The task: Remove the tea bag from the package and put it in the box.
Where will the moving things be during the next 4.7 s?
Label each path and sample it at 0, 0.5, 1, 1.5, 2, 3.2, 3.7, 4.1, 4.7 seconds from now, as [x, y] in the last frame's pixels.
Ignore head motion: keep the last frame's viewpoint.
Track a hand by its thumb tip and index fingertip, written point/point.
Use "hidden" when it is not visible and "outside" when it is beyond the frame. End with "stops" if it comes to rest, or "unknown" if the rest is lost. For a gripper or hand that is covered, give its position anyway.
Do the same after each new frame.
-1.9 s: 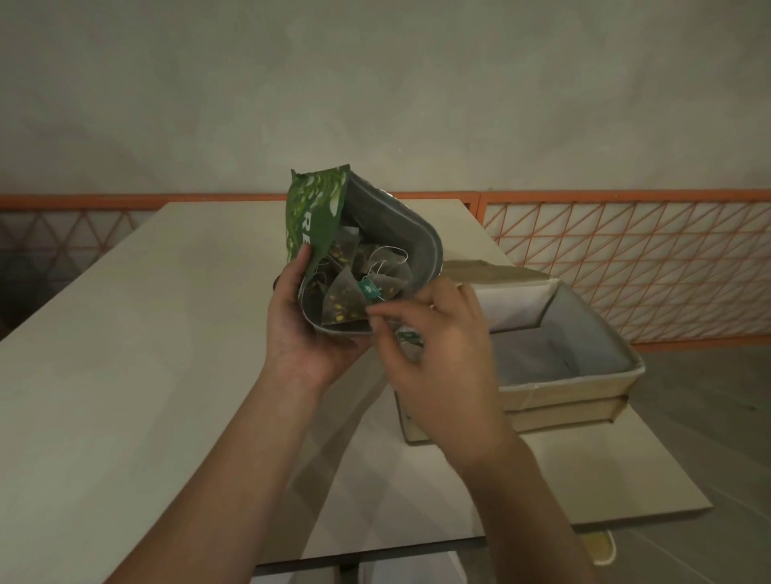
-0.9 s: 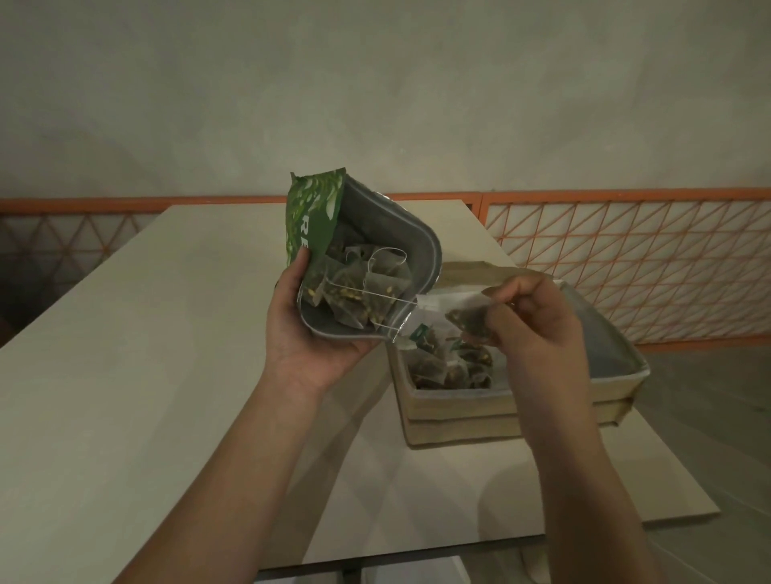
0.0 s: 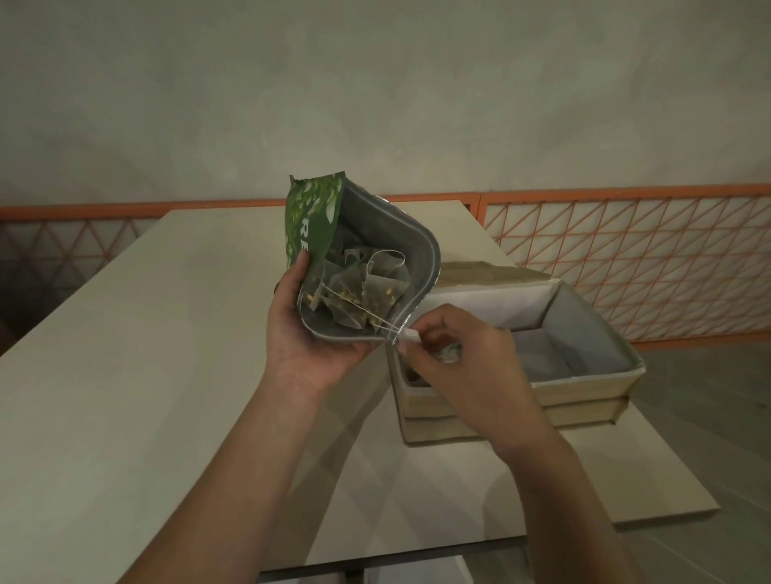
right hand: [395, 342]/[404, 337] [438, 307]/[422, 331] [437, 307]/[416, 310] [446, 308]/[425, 318] [454, 304]/[439, 314] [466, 288]/[460, 300] [472, 304]/[459, 325] [430, 336]/[434, 333] [451, 316]/[478, 358]

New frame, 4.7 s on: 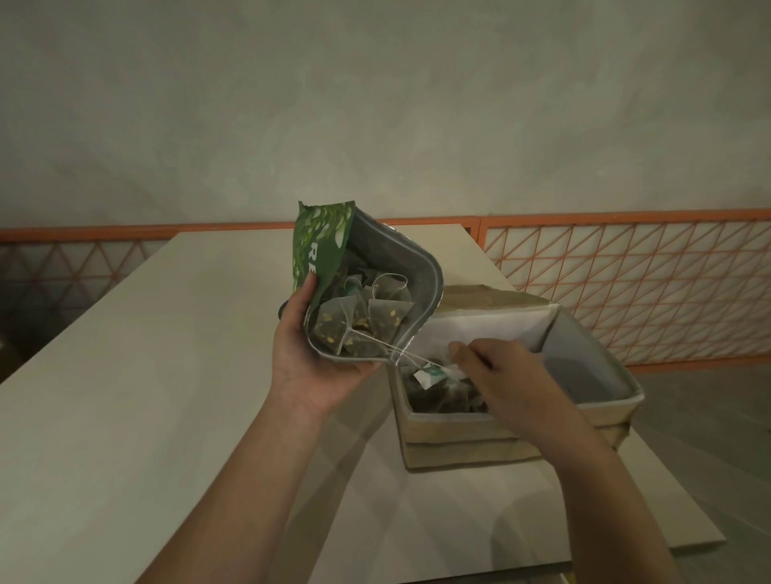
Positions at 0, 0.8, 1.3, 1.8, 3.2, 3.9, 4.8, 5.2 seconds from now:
pyramid tea bag: [364, 344] [361, 341] [359, 341] [366, 338] [430, 388] hidden hidden hidden
pyramid tea bag: [333, 325] [325, 320] [321, 319] [317, 318] [326, 319] [330, 323] [421, 380] hidden
left hand: [322, 272]/[371, 271] [320, 274]/[370, 272] [315, 272]/[363, 270] [305, 267]/[356, 273] [322, 268]/[373, 265] stops
right hand: [451, 341]/[478, 384] [485, 289]/[471, 304] [429, 318]/[434, 309] [398, 323]/[409, 329] [431, 396]/[430, 395] [347, 339]/[356, 334] [422, 362]/[416, 372] [434, 302]/[437, 314]

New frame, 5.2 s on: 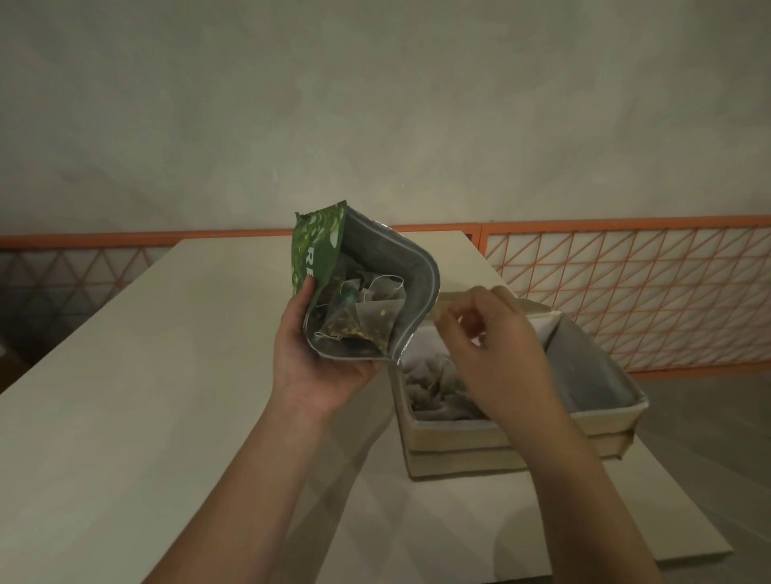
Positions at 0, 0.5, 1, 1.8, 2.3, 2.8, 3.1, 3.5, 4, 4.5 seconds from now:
pyramid tea bag: [381, 318] [399, 315] [495, 318] hidden hidden hidden hidden hidden hidden hidden
pyramid tea bag: [343, 323] [341, 326] [342, 324] [345, 321] [393, 288] [523, 316] [517, 330] hidden hidden hidden
right hand: [437, 310]/[440, 322] [393, 327]/[403, 322] [489, 307]/[500, 291] [359, 325]/[363, 305] [421, 274]/[416, 270] [534, 296]/[540, 292] [525, 316]/[522, 309] [461, 347]/[451, 340] [446, 337]/[449, 356] [378, 322]/[393, 311]

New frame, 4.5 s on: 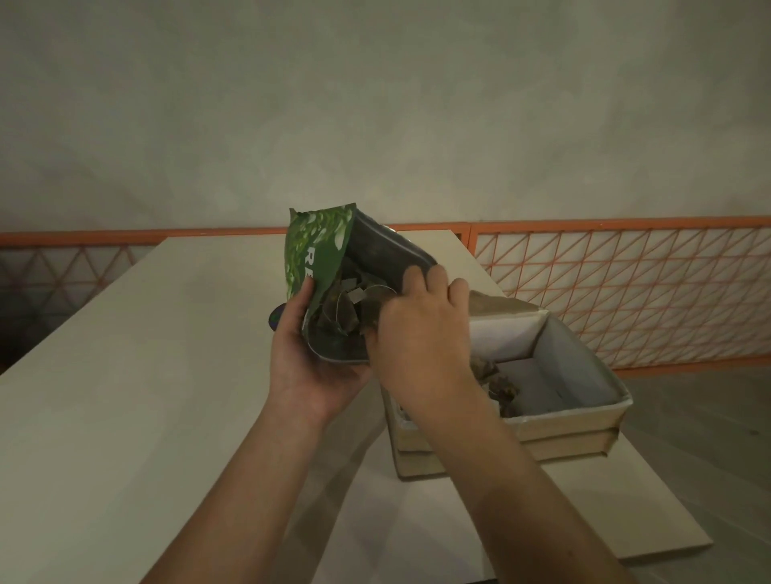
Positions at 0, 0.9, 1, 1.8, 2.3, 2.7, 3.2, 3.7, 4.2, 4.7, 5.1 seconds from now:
green tea pouch: [352, 277] [358, 282] [359, 282] [351, 276] [351, 275] [368, 276] [362, 282] [354, 277] [359, 279] [356, 281] [367, 281]
pyramid tea bag: [375, 309] [475, 331] [465, 344] hidden hidden hidden hidden hidden hidden hidden hidden
pyramid tea bag: hidden [333, 310] [335, 311] [337, 312] [347, 296] [486, 278] hidden hidden hidden hidden hidden
pyramid tea bag: hidden hidden hidden hidden hidden hidden hidden hidden hidden [395, 301] [521, 302]
right hand: [367, 321]/[382, 310] [468, 327]/[488, 298] [461, 343]/[473, 303] [354, 307]/[339, 294] [360, 285]/[359, 280] [511, 261]/[498, 247] [504, 329]/[487, 321] [369, 293]/[358, 281] [361, 307]/[360, 296] [382, 311]/[381, 273] [498, 305]/[502, 294]

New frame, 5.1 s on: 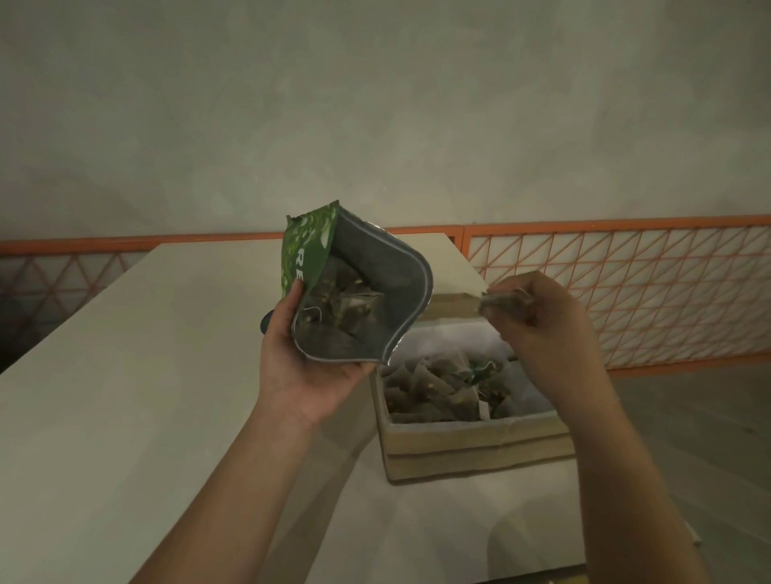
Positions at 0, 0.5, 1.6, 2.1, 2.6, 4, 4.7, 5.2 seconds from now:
green tea pouch: [354, 284] [358, 288] [313, 304] [308, 276] [314, 286] [338, 287] [349, 291] [352, 291]
pyramid tea bag: hidden hidden hidden hidden hidden [448, 292] [440, 359] hidden
left hand: [308, 283]/[356, 276] [313, 283]/[360, 276] [274, 276]/[344, 285] [278, 255]/[333, 258] [285, 271]/[335, 268] [287, 283]/[341, 276] [301, 285]/[351, 276] [307, 290]/[359, 284]
right hand: [484, 307]/[488, 295] [479, 330]/[477, 331] [338, 242]/[323, 228] [346, 234]/[333, 207] [357, 246]/[342, 223] [431, 303]/[450, 294] [434, 339]/[443, 331] [362, 321]/[386, 308]

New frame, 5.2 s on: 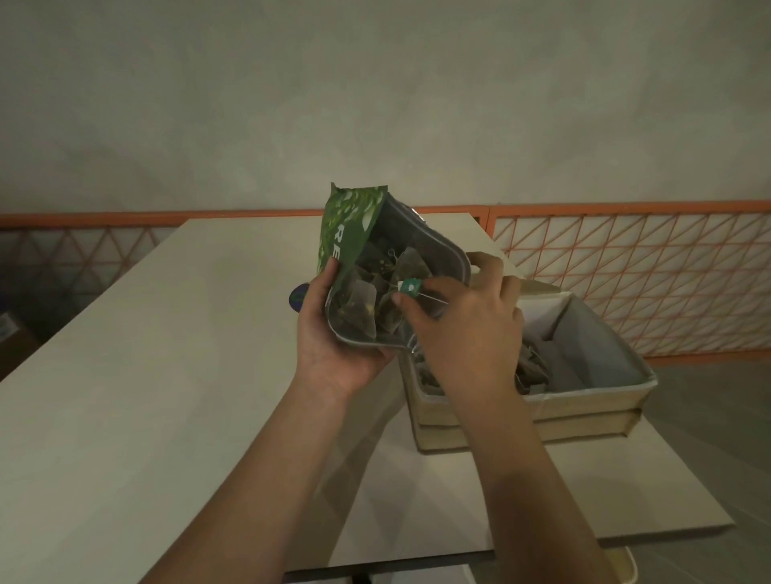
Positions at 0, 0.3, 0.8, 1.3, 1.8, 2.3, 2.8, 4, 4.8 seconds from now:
pyramid tea bag: hidden hidden [402, 324] [403, 316] [483, 269] hidden hidden hidden hidden
pyramid tea bag: hidden hidden hidden hidden hidden hidden [362, 305] [507, 314] hidden
right hand: [398, 295]/[421, 283] [415, 272]/[423, 269] [448, 256]/[451, 245] [391, 321]/[397, 297] [505, 250]/[499, 248] [488, 319]/[488, 307] [352, 305]/[359, 295] [495, 302]/[510, 290] [417, 306]/[442, 278]

